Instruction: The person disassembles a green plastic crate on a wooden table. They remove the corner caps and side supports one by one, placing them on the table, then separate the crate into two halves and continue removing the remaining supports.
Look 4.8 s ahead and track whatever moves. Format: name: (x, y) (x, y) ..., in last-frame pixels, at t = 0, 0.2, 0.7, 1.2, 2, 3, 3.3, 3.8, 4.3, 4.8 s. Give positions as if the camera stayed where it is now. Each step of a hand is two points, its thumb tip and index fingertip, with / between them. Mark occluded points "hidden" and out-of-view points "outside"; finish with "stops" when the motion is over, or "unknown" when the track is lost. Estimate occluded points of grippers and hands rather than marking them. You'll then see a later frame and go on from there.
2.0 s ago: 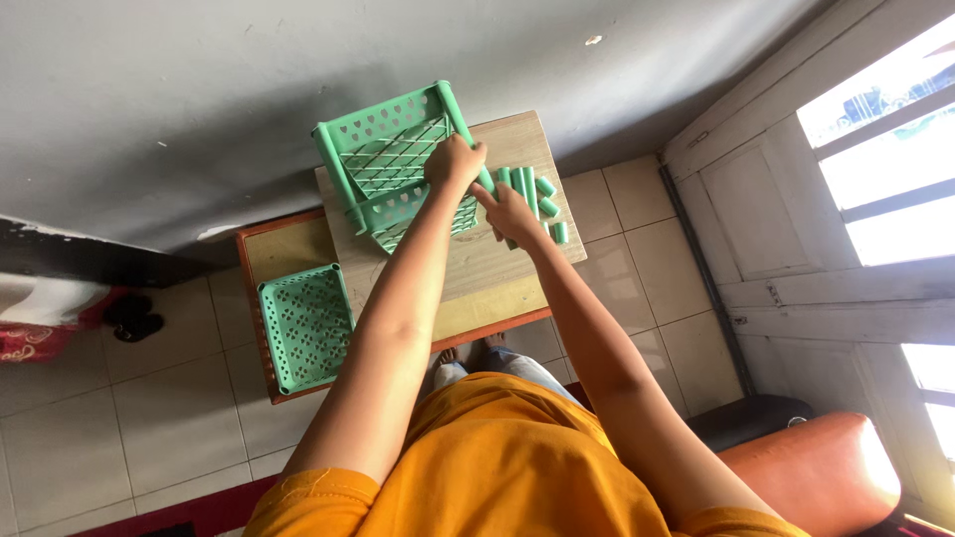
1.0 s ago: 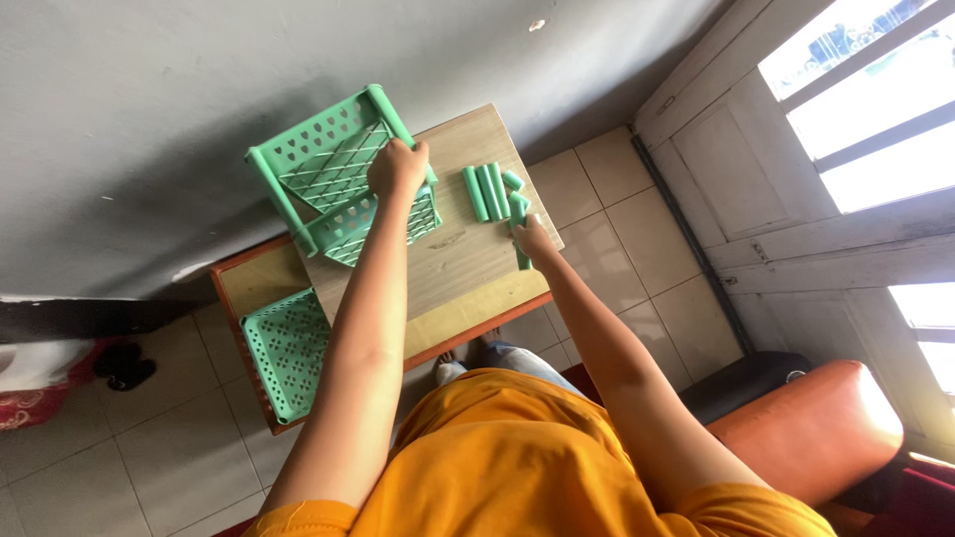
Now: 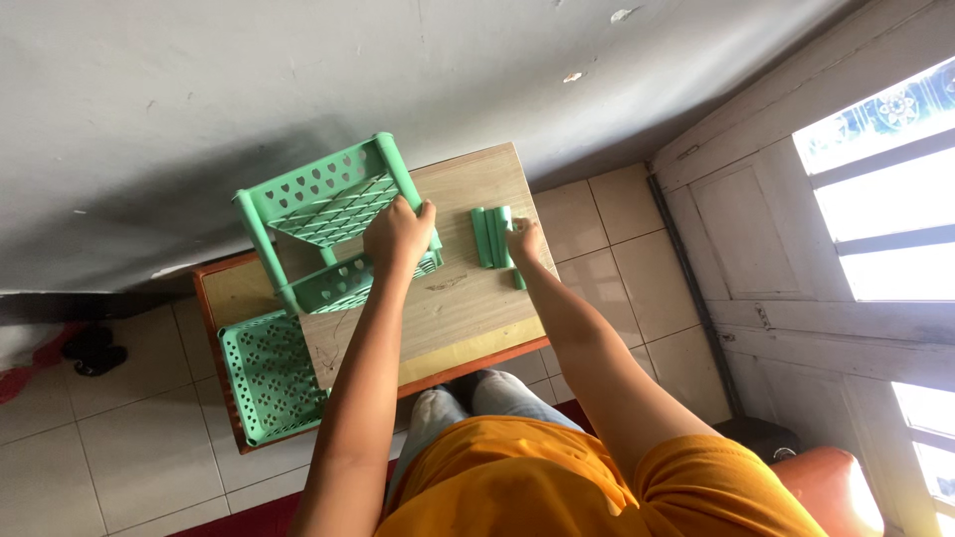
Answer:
green lattice-bottom crate tray: (321, 197) (324, 202) (336, 201) (331, 203) (348, 207) (359, 206) (356, 206) (368, 204) (342, 206) (332, 246)
green flower-pattern crate tray: (355, 279) (359, 281) (362, 285) (352, 293) (384, 301) (391, 297) (390, 295) (399, 297) (405, 331) (363, 332)
green plastic support tube: (266, 251) (269, 252) (279, 252) (272, 253) (305, 263) (304, 263) (303, 264) (311, 257) (276, 241) (263, 287)
green plastic support tube: (400, 173) (397, 177) (407, 192) (402, 198) (412, 197) (424, 200) (423, 200) (439, 202) (411, 200) (401, 249)
left hand: (429, 202)/(411, 220) (420, 195)/(412, 217) (426, 178)/(429, 190) (414, 132)/(418, 168) (282, 205)/(247, 206) (312, 220)/(322, 243) (314, 223)/(323, 249) (322, 213)/(331, 238) (293, 200)/(305, 226) (269, 231)/(278, 265)
right hand: (505, 226)/(514, 217) (510, 213)/(511, 211) (446, 219)/(434, 209) (448, 237)/(431, 243) (442, 244)/(439, 234) (303, 334)/(313, 298) (301, 338)/(313, 303) (304, 342)/(318, 295) (331, 353)/(333, 331) (406, 281)/(416, 257)

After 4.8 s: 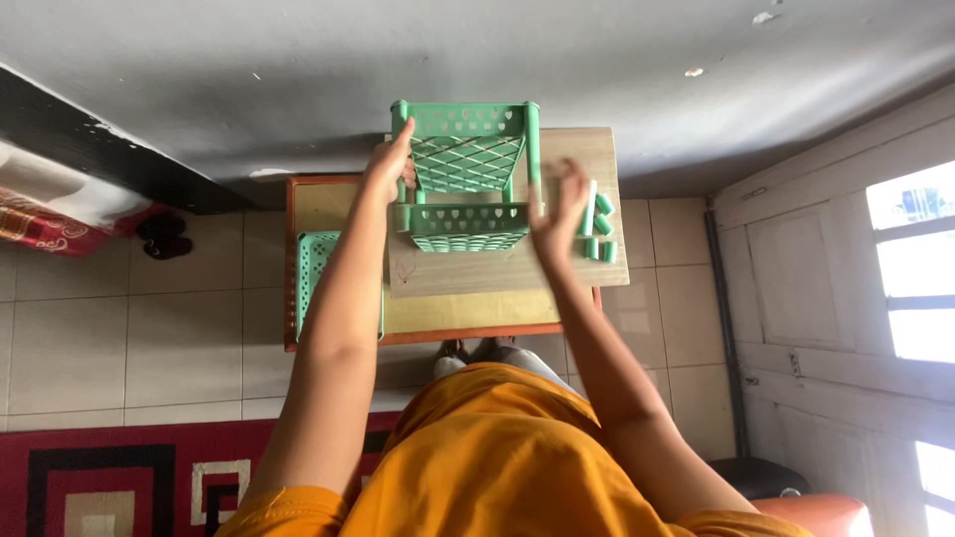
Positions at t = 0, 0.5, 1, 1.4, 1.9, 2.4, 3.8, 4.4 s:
green lattice-bottom crate tray: (466, 142) (464, 138) (485, 140) (482, 149) (458, 135) (474, 125) (481, 127) (447, 106)
green flower-pattern crate tray: (467, 227) (463, 239) (485, 225) (474, 223) (448, 210) (463, 206) (481, 208) (501, 226)
green plastic support tube: (419, 194) (486, 200) (560, 187) (557, 180) (553, 172) (574, 175) (551, 154) (526, 135)
green plastic support tube: (400, 161) (355, 190) (420, 183) (422, 182) (423, 180) hidden hidden (510, 186)
green plastic support tube: (533, 152) (450, 166) (391, 170) (393, 162) (371, 149) (381, 145) (410, 135) (380, 127)
left hand: (413, 118)/(407, 153) (355, 144)/(359, 182) (371, 162)/(393, 184) (489, 146)/(479, 151) (550, 129)/(546, 152) (556, 104)/(543, 130) (565, 114)/(555, 147) (533, 76)/(530, 109)
right hand: (527, 183)/(543, 163) (568, 190)/(566, 191) (568, 175)/(567, 180) (564, 176)/(547, 191) (541, 186)/(538, 178) (534, 208)/(549, 192) (545, 180)/(553, 165) (524, 229)/(544, 220)

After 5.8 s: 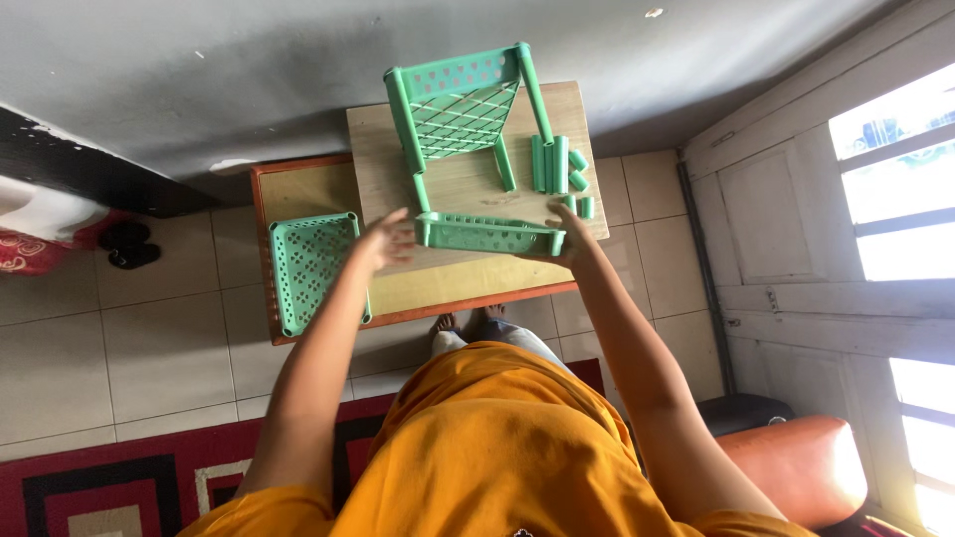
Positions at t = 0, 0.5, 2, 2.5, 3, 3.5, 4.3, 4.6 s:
green flower-pattern crate tray: (489, 236) (491, 243) (279, 283) (290, 284) (305, 277) (311, 271) stops
left hand: (403, 211)/(408, 223) (437, 239)/(434, 231) (220, 300)/(214, 290) (239, 293)/(238, 284) (261, 286)/(260, 278) (271, 283)/(269, 276) (150, 261)/(182, 238) (139, 240)/(176, 213)
right hand: (551, 201)/(541, 215) (553, 242)/(551, 240) (341, 276)/(345, 272) (335, 283)/(342, 279) (345, 272)/(348, 270) (348, 272)/(357, 266) (332, 250)/(350, 235) (367, 243)/(386, 229)

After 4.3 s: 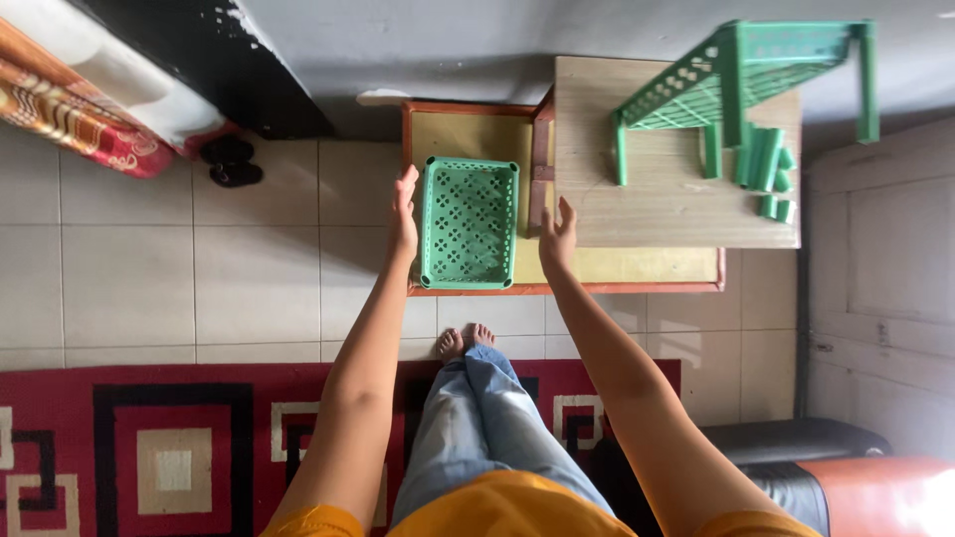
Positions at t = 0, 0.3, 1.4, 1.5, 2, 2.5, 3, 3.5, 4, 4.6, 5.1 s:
green lattice-bottom crate tray: (734, 78) (734, 78) (734, 78) (734, 78) (712, 102) (709, 102) (697, 104) (705, 108) (712, 111) stops
green plastic support tube: (867, 92) (867, 92) (867, 92) (853, 88) (856, 108) (851, 109) (806, 213) (781, 195) (773, 140) (774, 104) (746, 89)
green plastic support tube: (712, 151) (712, 151) (712, 151) (712, 151) (712, 151) (722, 174) (729, 171) (749, 164) (770, 166) (792, 160) (812, 151)
green plastic support tube: (621, 157) (621, 157) (621, 157) (621, 157) (623, 173) (625, 189) (627, 205) (631, 199) hidden hidden hidden
left hand: (399, 183)/(413, 166) (426, 158)/(443, 137) outside/(950, 1) outside/(951, 3) (880, 57)/(851, 47) (880, 71)/(833, 77) (873, 44)/(825, 56) (891, 49)/(833, 67) (905, 58)/(849, 72) (910, 64)/(858, 78) (910, 49)/(856, 67)
right hand: (547, 209)/(563, 196) (628, 207)/(640, 197) (881, 92)/(876, 90) (857, 89)/(850, 90) (837, 121)/(831, 126) (837, 109)/(821, 131) (814, 179)/(804, 196) (786, 183)/(795, 178) (779, 139)/(783, 136) (786, 94)/(778, 101) (768, 100)/(759, 104)

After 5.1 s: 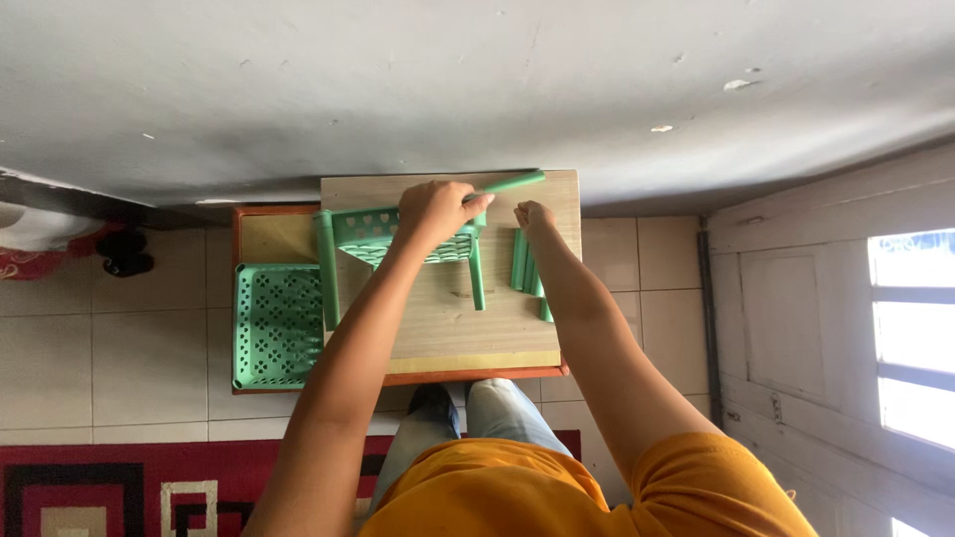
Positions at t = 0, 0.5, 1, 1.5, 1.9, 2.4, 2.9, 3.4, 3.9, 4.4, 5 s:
green lattice-bottom crate tray: (403, 234) (429, 230) (413, 256) (385, 265) (381, 252) (383, 250) (378, 242) (386, 238) (437, 228) (382, 255) (388, 239)
green plastic support tube: (476, 279) (522, 249) (511, 245) (481, 277) (504, 299) (545, 236) (524, 200) stops
green plastic support tube: hidden (437, 297) (353, 311) (347, 308) (482, 266) (488, 282) (479, 280) (499, 256) (520, 216) (466, 237) (478, 231)
left hand: (493, 199)/(464, 212) (443, 185)/(427, 211) (351, 237)/(343, 248) (490, 231)/(471, 234) (476, 198)/(453, 210) (472, 201)/(451, 207) (478, 197)/(457, 200) (465, 170)/(445, 192) (387, 198)/(382, 215) (462, 210)/(441, 212) (484, 205)/(465, 215)
right hand: (523, 196)/(521, 197) (507, 240)/(509, 240) (495, 251)/(509, 258) (459, 274)/(466, 279) (507, 268)/(502, 277) (555, 219)/(548, 230) (535, 186)/(533, 196) (516, 196)/(509, 207) (507, 221)/(507, 235) (441, 242)/(461, 247) (459, 239)/(477, 250)

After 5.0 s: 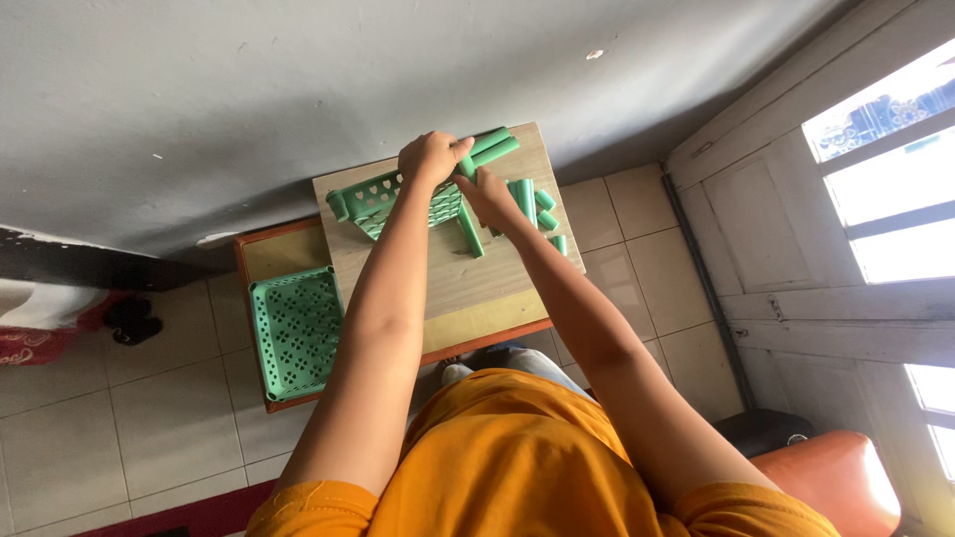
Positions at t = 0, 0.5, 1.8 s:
green lattice-bottom crate tray: (392, 198) (398, 201) (426, 177)
green plastic support tube: (470, 175) (531, 241) (511, 157)
left hand: (472, 142)/(456, 160) (462, 132)/(446, 153) (378, 148)/(368, 178)
right hand: (456, 180)/(474, 191) (533, 214)/(527, 222) (524, 135)/(520, 150)

